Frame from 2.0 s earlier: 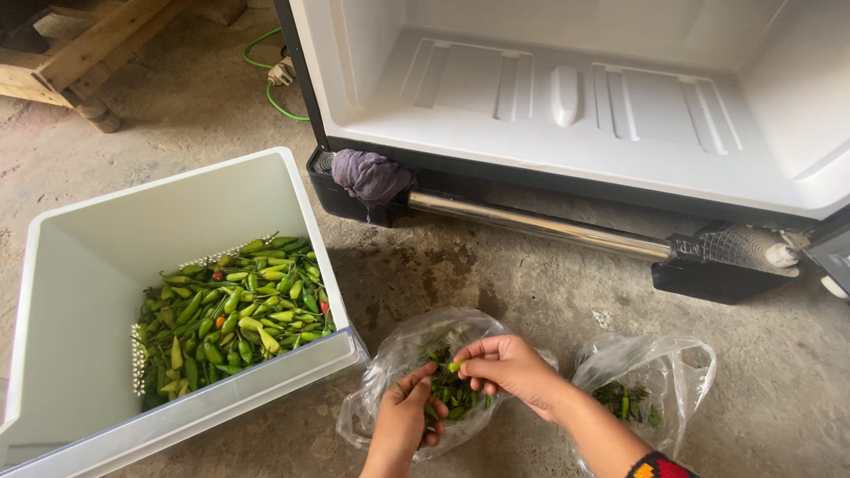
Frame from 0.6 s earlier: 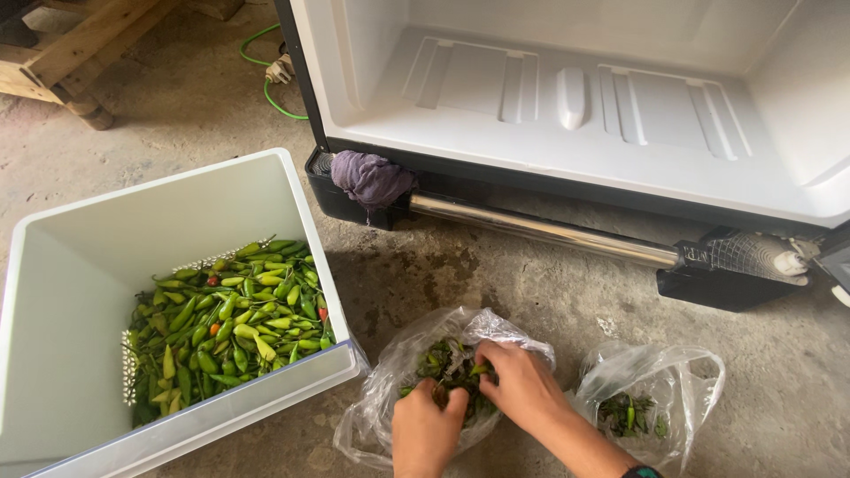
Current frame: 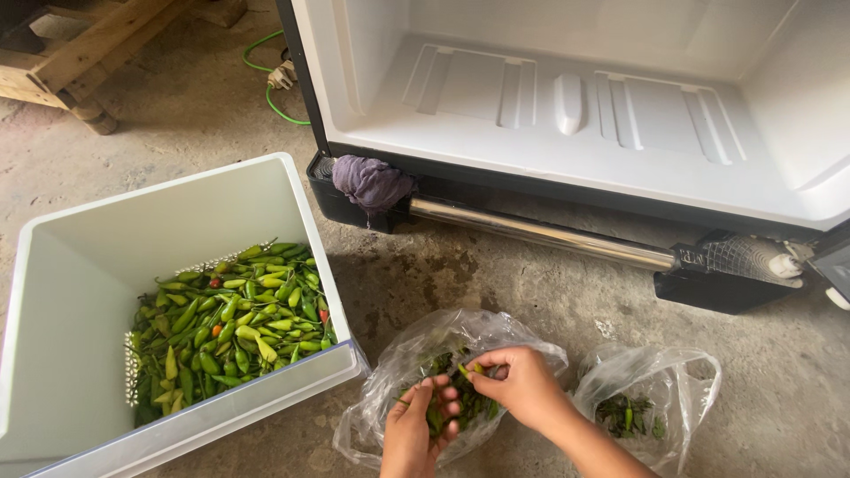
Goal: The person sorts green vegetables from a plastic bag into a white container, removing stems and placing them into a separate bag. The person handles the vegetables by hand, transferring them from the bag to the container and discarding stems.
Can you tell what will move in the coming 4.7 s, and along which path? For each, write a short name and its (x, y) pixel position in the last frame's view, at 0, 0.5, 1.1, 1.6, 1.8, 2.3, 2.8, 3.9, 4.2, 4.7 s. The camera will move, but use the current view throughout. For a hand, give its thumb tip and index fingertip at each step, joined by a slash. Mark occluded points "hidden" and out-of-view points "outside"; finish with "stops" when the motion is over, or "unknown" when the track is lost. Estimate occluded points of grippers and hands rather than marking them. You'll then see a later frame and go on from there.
handful of green chilies: (436, 413) (431, 403) hidden hidden hidden hidden (412, 423) (429, 411) (427, 376) (456, 416)
left hand: (423, 381)/(444, 382) (413, 378)/(438, 377) (412, 425)/(423, 411) (408, 459)/(422, 431) (405, 447)/(418, 406) (417, 444)/(420, 391) (433, 416)/(436, 395) (412, 377)/(440, 383) (414, 330)/(429, 349) (445, 355)/(462, 381)
right hand: (472, 380)/(468, 371) (449, 413)/(435, 382) (472, 417)/(457, 409) (458, 454)/(446, 418) (464, 414)/(459, 395) (457, 415)/(451, 385) (470, 424)/(455, 389) (438, 425)/(422, 391) (435, 366)/(425, 348) (457, 393)/(465, 406)

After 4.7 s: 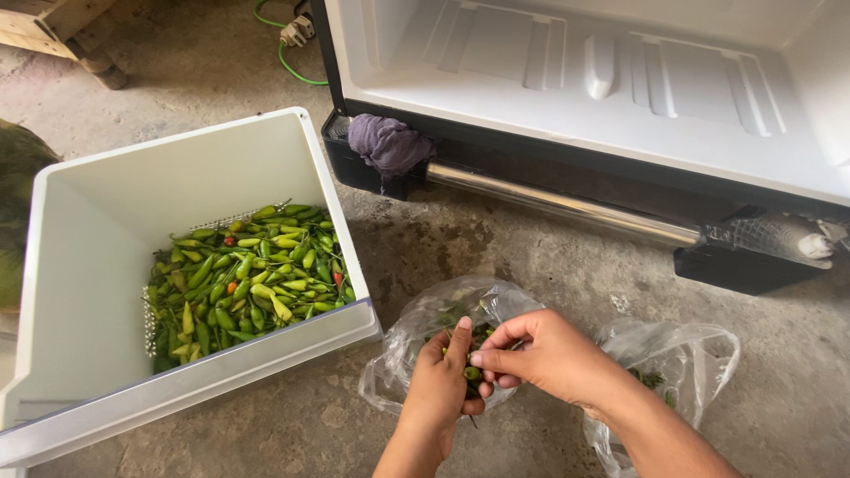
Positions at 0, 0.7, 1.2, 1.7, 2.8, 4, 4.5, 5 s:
handful of green chilies: (471, 377) (450, 372) (451, 367) (441, 368) hidden hidden hidden hidden
small pale green chili: hidden hidden hidden hidden hidden hidden (511, 323) (655, 387)
left hand: (463, 317)/(478, 344) (437, 331)/(454, 350) (449, 333)/(462, 345) (438, 329)/(454, 325) (439, 358)/(441, 318) (438, 333)/(430, 292) (460, 339)/(458, 307) (470, 336)/(468, 311)
right hand: (475, 354)/(482, 368) (483, 333)/(486, 338) (466, 358)/(463, 344) (483, 331)/(483, 326) (484, 320)/(468, 300) (457, 304)/(451, 294) (520, 308)/(501, 315) (648, 364)/(646, 373)

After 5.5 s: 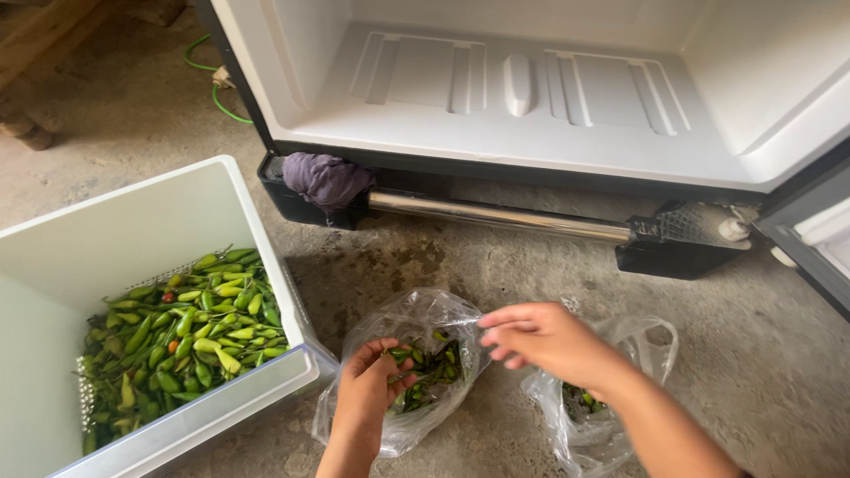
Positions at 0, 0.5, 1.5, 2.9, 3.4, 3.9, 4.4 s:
handful of green chilies: (398, 358) (380, 370) hidden (394, 373) (408, 369) (207, 299) hidden
left hand: (391, 360)/(396, 346) (361, 356)/(384, 347) (398, 380)/(388, 369) (380, 352)/(400, 354) (390, 340)/(410, 329) (175, 264)/(203, 254) (202, 399)/(210, 395)
right hand: (500, 336)/(487, 327) (412, 380)/(394, 345) (441, 340)/(427, 328) (426, 352)/(412, 342) (427, 344)/(409, 330) (430, 353)/(417, 344) (427, 358)/(410, 344)

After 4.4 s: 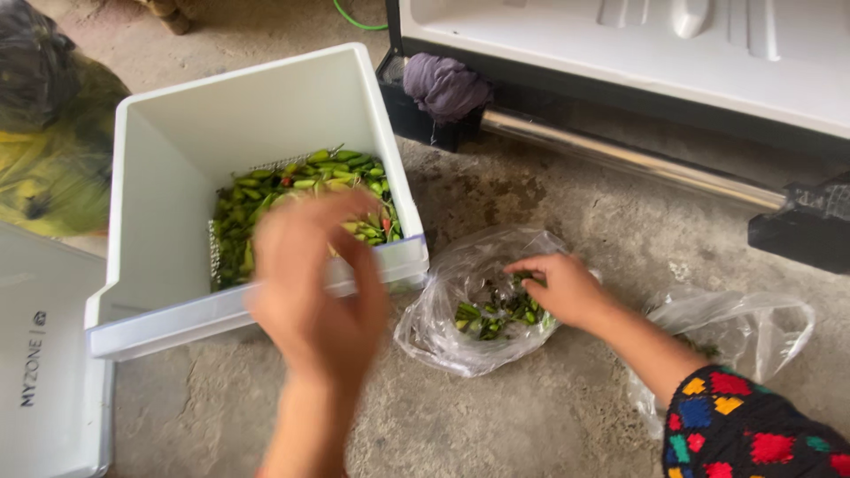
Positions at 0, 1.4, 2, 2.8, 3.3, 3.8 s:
small bunch of green chilies: hidden hidden (535, 266) (509, 278) (514, 278) (496, 278)
left hand: (354, 251)/(365, 246) (479, 282)/(483, 265) (484, 268)/(496, 252) (501, 265)/(508, 259) (497, 260)/(518, 259) (480, 267)/(503, 257)
right hand: (523, 288)/(506, 272) (551, 279)/(550, 258) (543, 262)/(538, 259) (530, 267)/(525, 240) (559, 225)/(528, 219) (539, 283)/(529, 271)

